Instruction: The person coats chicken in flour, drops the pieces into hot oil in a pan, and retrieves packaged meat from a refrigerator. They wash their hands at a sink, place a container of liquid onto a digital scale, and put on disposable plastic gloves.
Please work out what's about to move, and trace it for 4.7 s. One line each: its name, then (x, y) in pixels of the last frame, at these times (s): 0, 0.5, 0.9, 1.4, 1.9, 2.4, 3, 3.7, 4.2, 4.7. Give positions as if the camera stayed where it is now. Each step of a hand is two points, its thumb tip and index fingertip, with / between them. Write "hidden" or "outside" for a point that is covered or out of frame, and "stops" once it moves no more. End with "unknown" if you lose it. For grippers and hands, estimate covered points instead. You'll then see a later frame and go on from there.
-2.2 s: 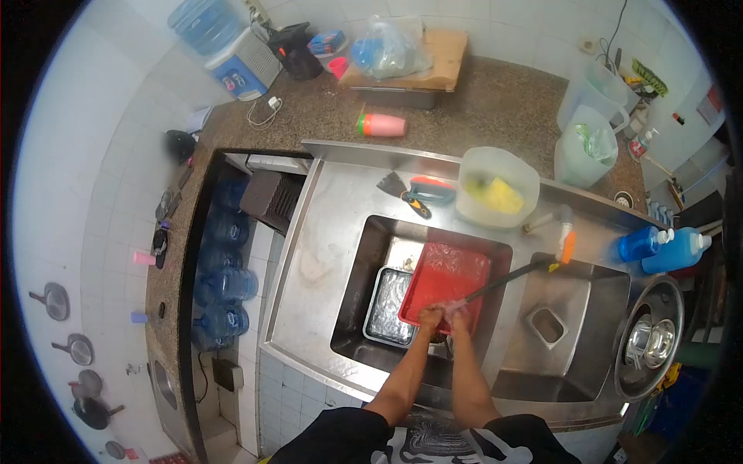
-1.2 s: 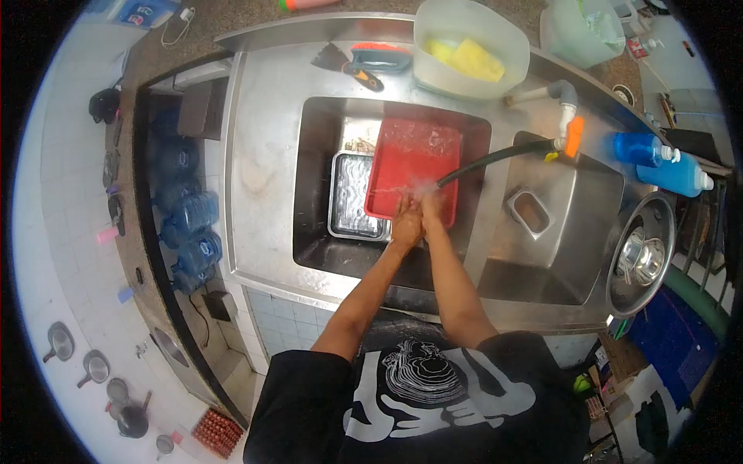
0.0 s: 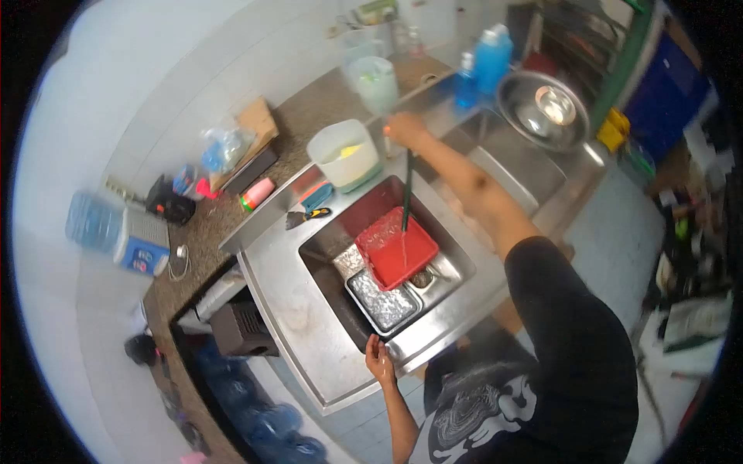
orange faucet handle: (391, 130) (408, 128) (408, 128) hidden hidden hidden hidden hidden hidden hidden
left hand: (382, 344)/(373, 336) (440, 330)/(438, 318) (619, 334)/(622, 326) (647, 314)/(648, 312) (680, 267)/(682, 267) (680, 250)/(679, 249) (671, 243)/(671, 242) (677, 211)/(676, 212) (716, 199)/(716, 201) unknown
right hand: (385, 135)/(391, 126) (593, 374)/(595, 366) unknown

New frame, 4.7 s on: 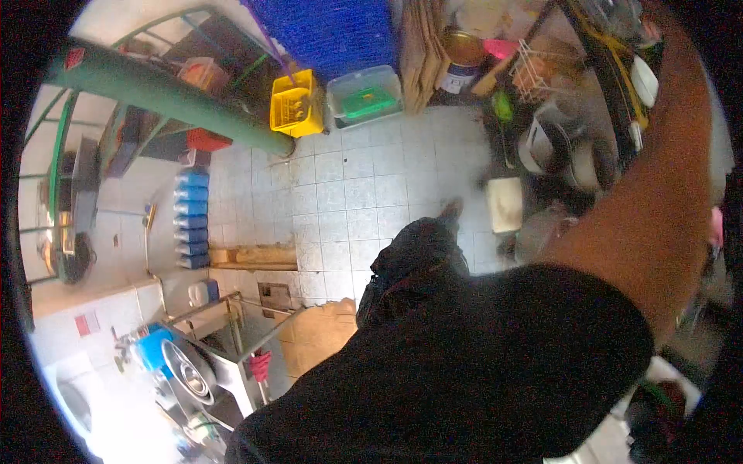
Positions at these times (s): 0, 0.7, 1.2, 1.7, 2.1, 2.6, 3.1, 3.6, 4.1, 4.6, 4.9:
metal pot: (543, 238) (507, 304) (496, 330) (460, 360) (450, 391) (504, 410) (581, 408) (636, 374) (672, 336) (696, 304) (709, 287)
pink plastic spoon: hidden hidden hidden (694, 181) (675, 135) hidden hidden hidden (663, 293) (699, 301) (726, 213)
left hand: (662, 117)/(661, 106) (698, 192)/(696, 180) (712, 217)/(714, 208) (704, 205)/(704, 198) (699, 167)/(696, 152) (541, 303)/(535, 294) (611, 368)/(608, 364) (629, 341)/(625, 339) (669, 295)/(666, 293) (704, 303)/(704, 298) (719, 281)/(720, 276)
right hand: (541, 272)/(536, 271) (493, 328)/(489, 325) (476, 345)/(471, 342) (441, 364)/(440, 360) (436, 397)/(436, 393) (494, 422)/(492, 418) (575, 424)/(574, 422) (637, 391)/(634, 390) (674, 350)/(672, 349) (700, 318)/(698, 316) (713, 301)/(712, 299)

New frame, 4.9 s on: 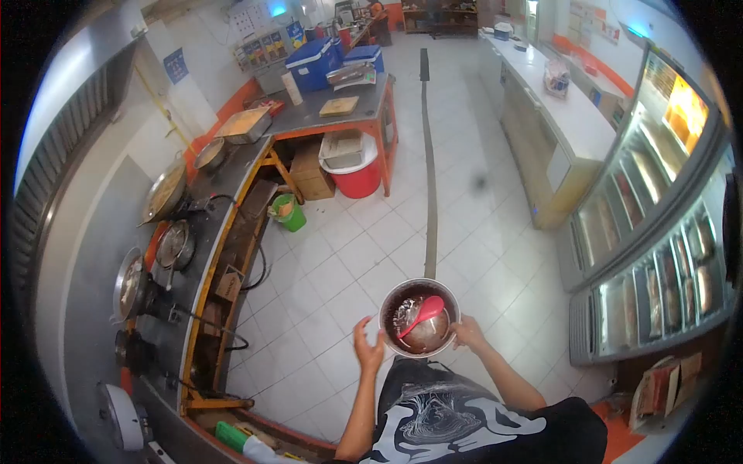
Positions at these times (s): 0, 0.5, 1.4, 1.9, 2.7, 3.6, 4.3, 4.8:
metal pot: (419, 318) (412, 199) (372, 113) (348, 86) (345, 77) stops
shallow metal tray with crumbs: (349, 73) (349, 73) (349, 73) (350, 73) (363, 65) (363, 53) stops
left hand: (382, 331)/(369, 319) (377, 195)/(385, 200) (363, 107)/(365, 109) (348, 78)/(346, 82) (353, 65)/(350, 73) (353, 81)/(356, 89) (360, 78)/(358, 88) (359, 85)/(354, 95)
right hand: (453, 326)/(449, 322) (432, 192)/(433, 195) (391, 75)/(389, 81) (374, 60)/(375, 64) (385, 54)/(385, 57) (375, 48)/(374, 54) (367, 67)/(367, 74) (376, 71)/(375, 77)

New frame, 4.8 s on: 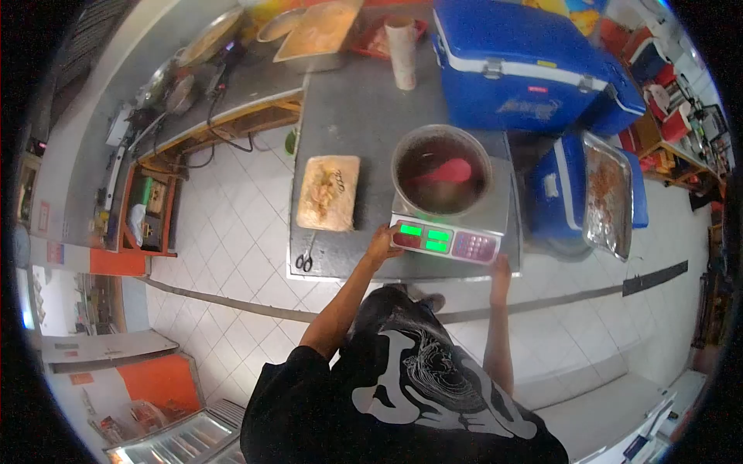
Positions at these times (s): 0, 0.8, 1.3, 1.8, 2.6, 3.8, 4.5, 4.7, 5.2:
digital scale: (450, 218) (426, 185) (421, 187) (395, 157) (370, 130) (356, 124) stops
plastic-wrapped food container: (329, 194) (341, 198) (335, 198) (341, 205) (345, 210) (351, 215) stops
left hand: (401, 232)/(389, 221) (331, 153)/(331, 156) (321, 169)/(321, 159) (310, 187)/(312, 178) (307, 212)/(311, 200) (250, 258)/(253, 254) (190, 230)/(191, 224) (191, 201)/(194, 196) (253, 68)/(256, 64)
right hand: (503, 258)/(497, 253) (466, 221)/(469, 218) (467, 197)/(465, 195) (428, 170)/(439, 173) (381, 155)/(388, 155) (409, 287)/(410, 280) (230, 177)/(232, 176) (243, 128)/(244, 127) (279, 53)/(288, 52)

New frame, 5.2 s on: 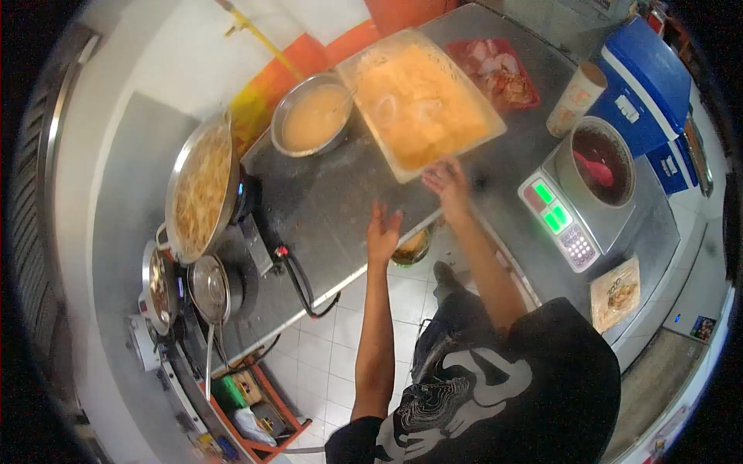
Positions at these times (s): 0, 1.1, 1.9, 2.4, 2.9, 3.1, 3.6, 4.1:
rectangular pan of white flour: (522, 315) (522, 315) (507, 303) (434, 328) (320, 306) (329, 251) (332, 258) (427, 387)
left hand: (396, 213)/(379, 201) (437, 256)/(443, 256) (488, 304)/(483, 306) (365, 347)/(367, 357) (278, 332)/(288, 325) (283, 276)/(293, 275) (290, 290)/(289, 286) (544, 403)/(548, 394)
right hand: (441, 167)/(442, 157) (507, 354)/(506, 350) (540, 327)/(539, 325) (475, 354)/(468, 353) (402, 305)/(405, 298) (407, 266)/(410, 257) (482, 420)/(488, 422) (473, 436)/(480, 436)

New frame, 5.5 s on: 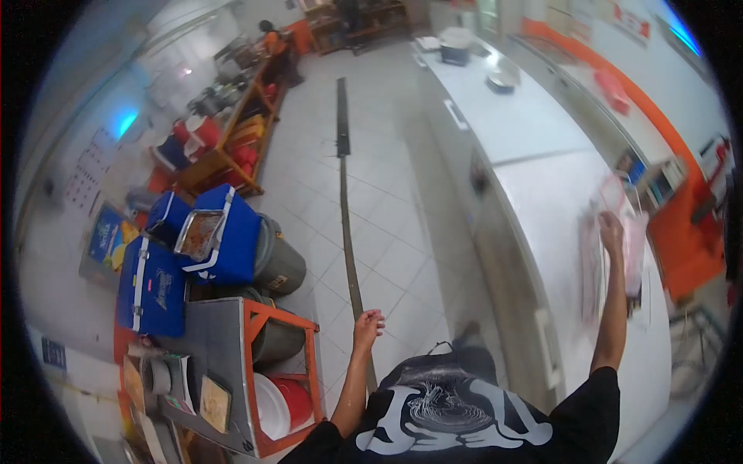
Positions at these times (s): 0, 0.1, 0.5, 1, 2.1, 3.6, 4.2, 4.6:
clear plastic glove: hidden hidden hidden (622, 176) (391, 124) (330, 45) (308, 45) (295, 45)
left hand: (378, 315)/(380, 312) (393, 303)/(394, 301) (416, 297)/(415, 297) (429, 276)/(427, 275) (386, 127)/(384, 127) (325, 47)/(326, 43) (306, 46)/(303, 48) (290, 48)/(290, 50)
right hand: (602, 217)/(603, 214) (611, 197)/(611, 194) (605, 204)/(605, 203) (622, 175)/(623, 175) (396, 121)/(399, 120) (334, 42)/(334, 45) (310, 41)/(312, 43) (299, 41)/(300, 42)

